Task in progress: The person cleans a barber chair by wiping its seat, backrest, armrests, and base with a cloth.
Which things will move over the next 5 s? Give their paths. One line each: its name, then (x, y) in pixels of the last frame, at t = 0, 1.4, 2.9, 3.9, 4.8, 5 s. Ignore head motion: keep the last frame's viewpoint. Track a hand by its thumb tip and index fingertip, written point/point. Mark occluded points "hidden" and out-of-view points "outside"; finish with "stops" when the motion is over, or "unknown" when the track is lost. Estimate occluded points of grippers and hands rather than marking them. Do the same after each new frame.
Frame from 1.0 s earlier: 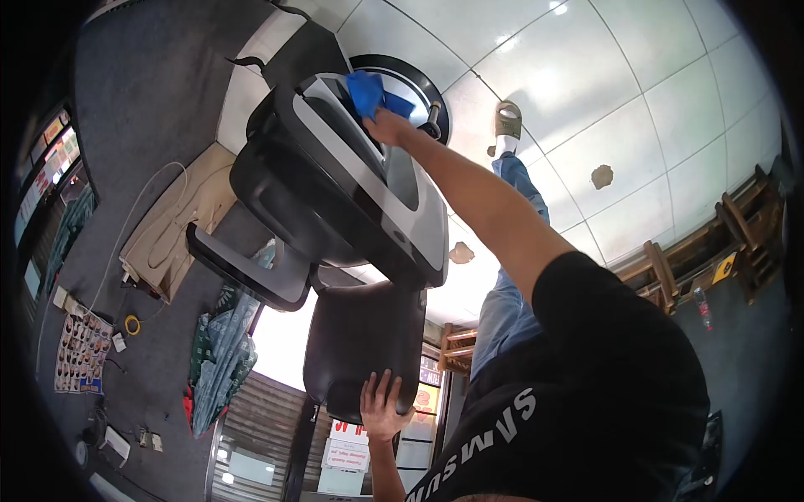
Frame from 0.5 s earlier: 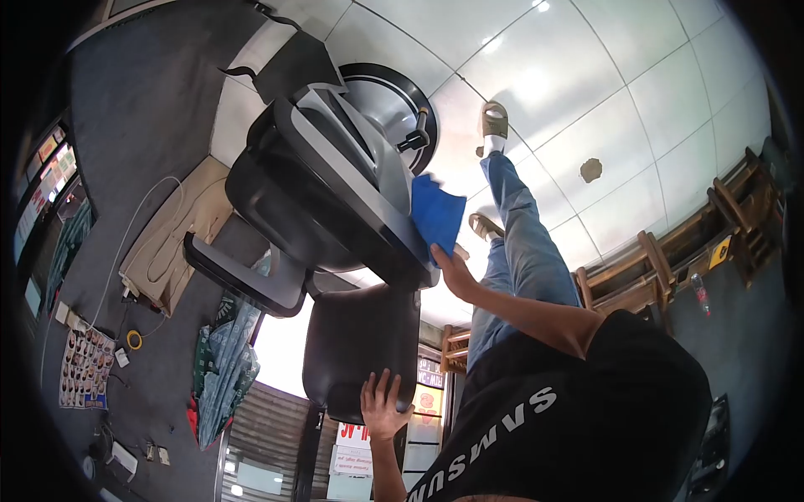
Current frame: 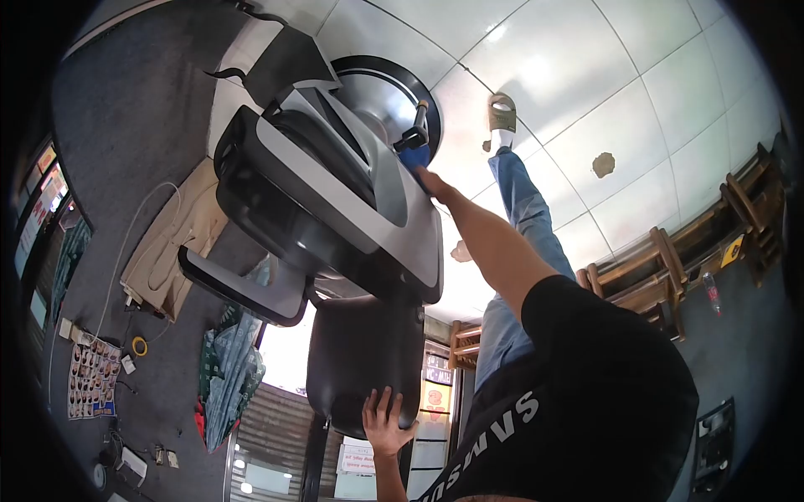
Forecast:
blue cleaning cloth: (415, 156) (342, 117) (492, 298) (379, 442) (372, 401) (389, 441)
left hand: (416, 416)/(400, 395) (415, 416)/(401, 397) (407, 424)/(395, 409) (374, 463)/(356, 464) (365, 451)/(363, 443) (364, 453)/(356, 447)
right hand: (412, 166)/(406, 173) (344, 128)/(348, 127) (480, 301)/(486, 284) (398, 447)/(390, 431) (400, 417)/(393, 389) (397, 448)/(390, 431)

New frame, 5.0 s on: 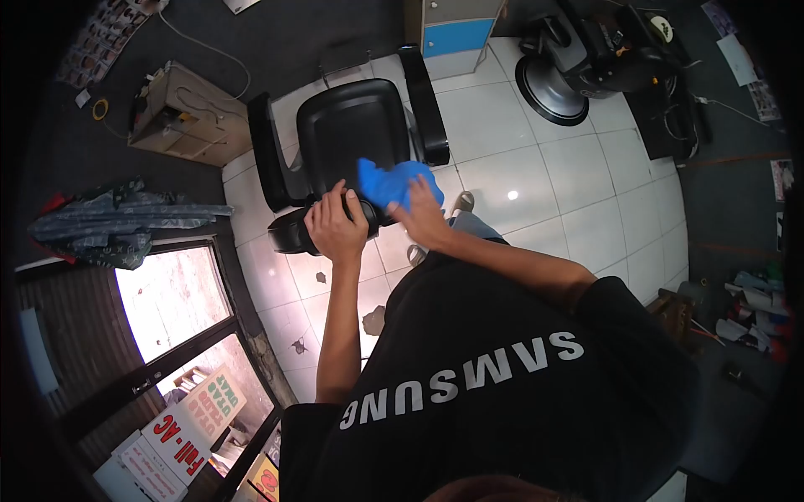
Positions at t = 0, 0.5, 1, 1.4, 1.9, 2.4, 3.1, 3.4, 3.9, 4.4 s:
blue cleaning cloth: (397, 184) (398, 176) (423, 180) (430, 199) (542, 123) (597, 108) (578, 58) (542, 18) (495, 17) (468, 31)
left hand: (349, 192)/(343, 186) (351, 192)/(344, 186) (353, 191)/(346, 187) (354, 190)/(346, 187) (499, 109)/(489, 95) (585, 104)/(565, 91) (568, 36)/(564, 48) outside/(531, 10) (477, 2)/(476, 9) (449, 21)/(449, 30)
right hand: (391, 206)/(397, 185) (414, 160)/(407, 171) (436, 175)/(422, 185) (451, 178)/(429, 187) (563, 111)/(542, 115) (612, 100)/(594, 103) (594, 55)/(583, 60) (577, 36)/(567, 37) (530, 1)/(522, 5) outside

